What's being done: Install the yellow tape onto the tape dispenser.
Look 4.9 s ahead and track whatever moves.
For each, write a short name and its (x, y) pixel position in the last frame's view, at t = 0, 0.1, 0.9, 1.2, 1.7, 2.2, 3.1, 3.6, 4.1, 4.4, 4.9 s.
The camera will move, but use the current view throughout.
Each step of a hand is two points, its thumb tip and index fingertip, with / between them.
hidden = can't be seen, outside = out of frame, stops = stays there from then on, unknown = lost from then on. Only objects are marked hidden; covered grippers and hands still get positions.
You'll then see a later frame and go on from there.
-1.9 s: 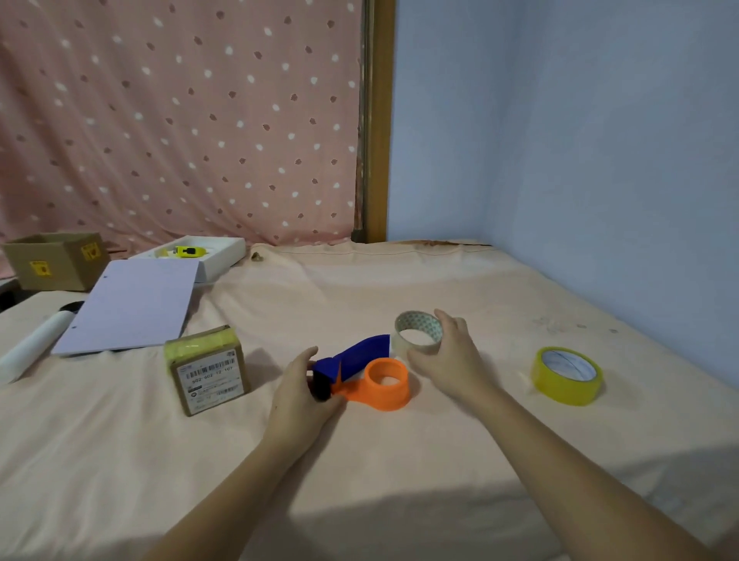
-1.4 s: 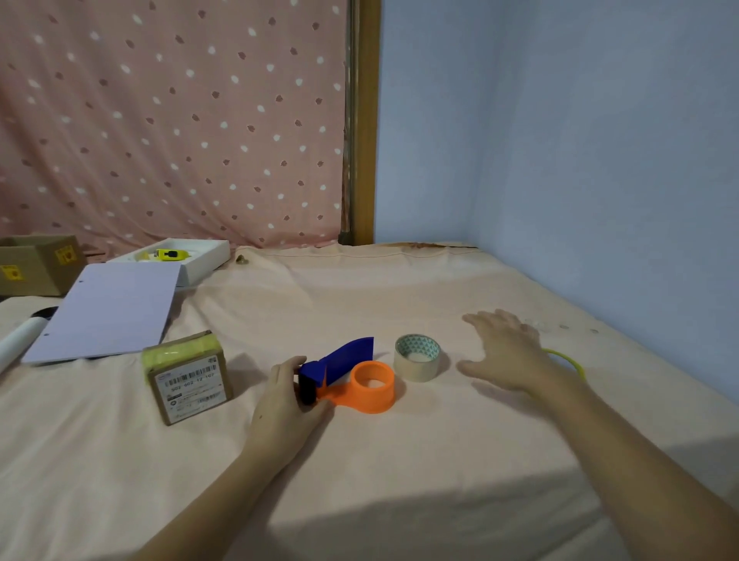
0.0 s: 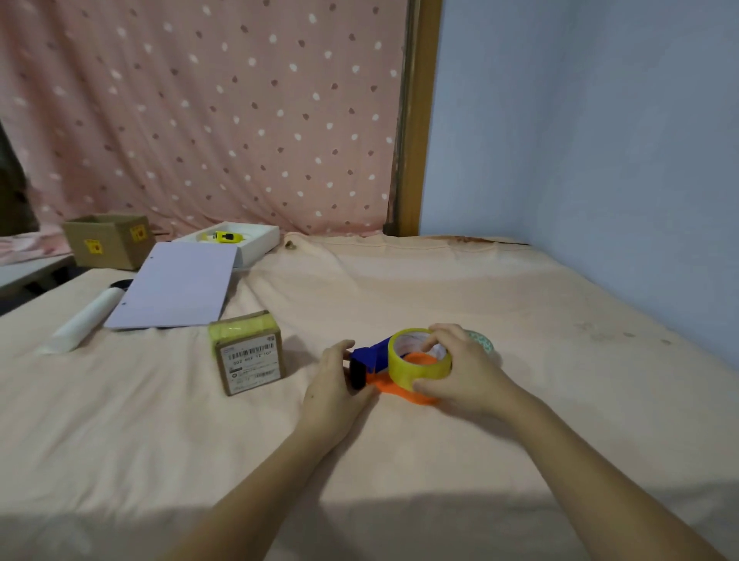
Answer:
yellow tape roll: (418, 359) (420, 360) (421, 375) (424, 376) (438, 390) (419, 410) (426, 407) stops
left hand: (381, 386)/(351, 343) (379, 387)/(351, 343) (406, 387)/(400, 394) (398, 387)/(398, 396) (366, 393)/(367, 397) (368, 396)/(365, 389) (373, 393)/(359, 375) (379, 392)/(356, 376) (384, 385)/(357, 377) (385, 392)/(363, 381) (382, 393)/(367, 384)
right hand: (416, 388)/(420, 358) (420, 388)/(424, 357) (408, 398)/(421, 374) (405, 401)/(422, 372) (450, 420)/(439, 361) (385, 387)/(394, 390) (397, 370)/(389, 376) (391, 371)/(383, 374) (390, 375)/(389, 379) (390, 375)/(388, 376) (387, 370)/(383, 376)

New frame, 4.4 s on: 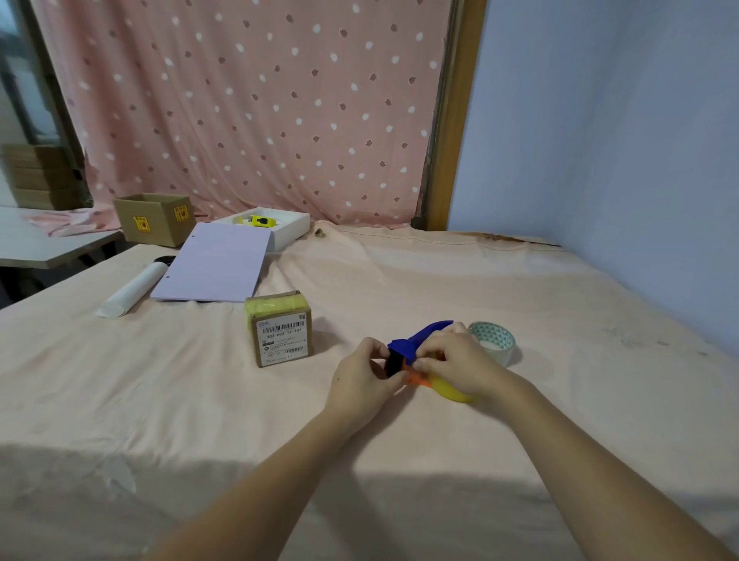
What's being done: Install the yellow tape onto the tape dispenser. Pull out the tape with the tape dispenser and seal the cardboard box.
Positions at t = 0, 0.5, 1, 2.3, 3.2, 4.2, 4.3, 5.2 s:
yellow tape roll: (451, 387) (450, 386) (452, 380) (450, 380) (465, 382) (450, 345) (432, 323) (302, 252)
blue and orange tape dispenser: (413, 353) (410, 352) (414, 350) (414, 355) (427, 361) (425, 315) (408, 293) (264, 249)
left hand: (408, 376)/(387, 363) (404, 376)/(390, 366) (401, 361)/(382, 358) (394, 366)/(383, 370) (386, 362)/(383, 359) (354, 324)/(363, 300) (330, 303)/(342, 283) (217, 292)/(194, 290)
right hand: (413, 360)/(410, 361) (411, 355)/(406, 360) (411, 368)/(410, 354) (415, 362)/(415, 328) (445, 401)/(434, 338) (467, 343)/(472, 315) (443, 328)/(456, 295) (261, 229)/(264, 225)

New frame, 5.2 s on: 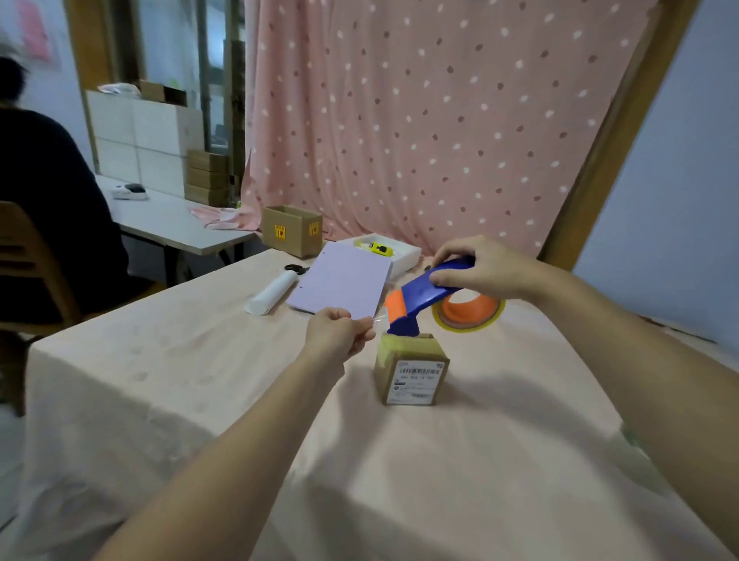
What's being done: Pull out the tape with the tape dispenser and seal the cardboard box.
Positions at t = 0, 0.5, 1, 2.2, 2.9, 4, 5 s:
yellow tape roll: (468, 305) (468, 302) (446, 297) (446, 303) (562, 361) (564, 410) (546, 409)
blue and orange tape dispenser: (428, 294) (428, 293) (407, 298) (409, 308) (519, 340) (519, 383) (503, 393)
small cardboard box with white label: (411, 370) (411, 370) (411, 370) (417, 369) (435, 389) stops
left hand: (367, 322)/(349, 317) (370, 330)/(354, 325) (369, 347)/(366, 345) (432, 385)/(399, 318) (439, 395)/(420, 345) (442, 400)/(434, 360) (444, 398)/(440, 376)
right hand: (432, 274)/(432, 271) (433, 271)/(433, 273) (403, 281)/(407, 281) (403, 291)/(409, 290) (526, 319)/(520, 322) (527, 367)/(517, 355) (511, 370)/(504, 373)

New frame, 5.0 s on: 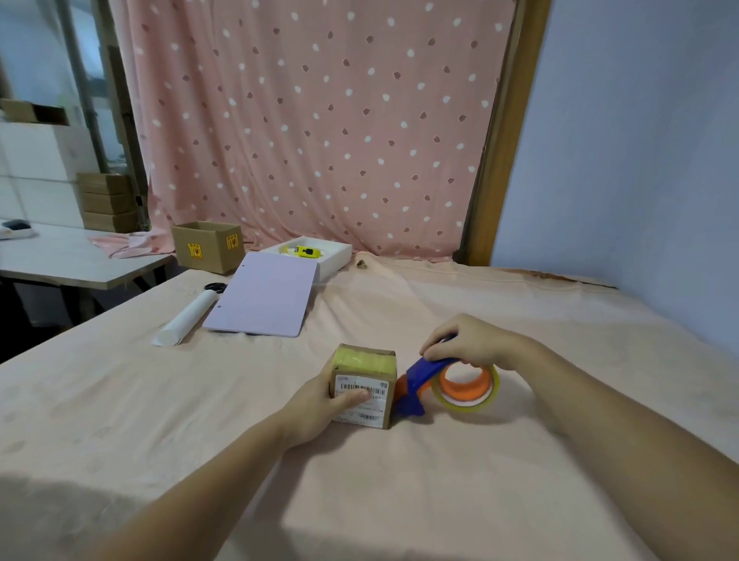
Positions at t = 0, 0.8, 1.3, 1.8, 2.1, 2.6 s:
yellow tape roll: (464, 384) (526, 407) (536, 414) (556, 418) stops
blue and orange tape dispenser: (425, 377) (510, 372) (526, 375) (542, 385) stops
small cardboard box with white label: (363, 386) (457, 401) stops
left hand: (368, 395)/(364, 373) (461, 405)/(455, 381) (471, 408)/(459, 384) (474, 401)/(462, 403) (470, 400)/(427, 348) (460, 398)/(441, 350)
right hand: (429, 353)/(424, 357) (537, 385)/(541, 386) (537, 393)/(530, 374) (479, 415)/(483, 392) (474, 416)/(490, 357) (469, 412)/(471, 365)

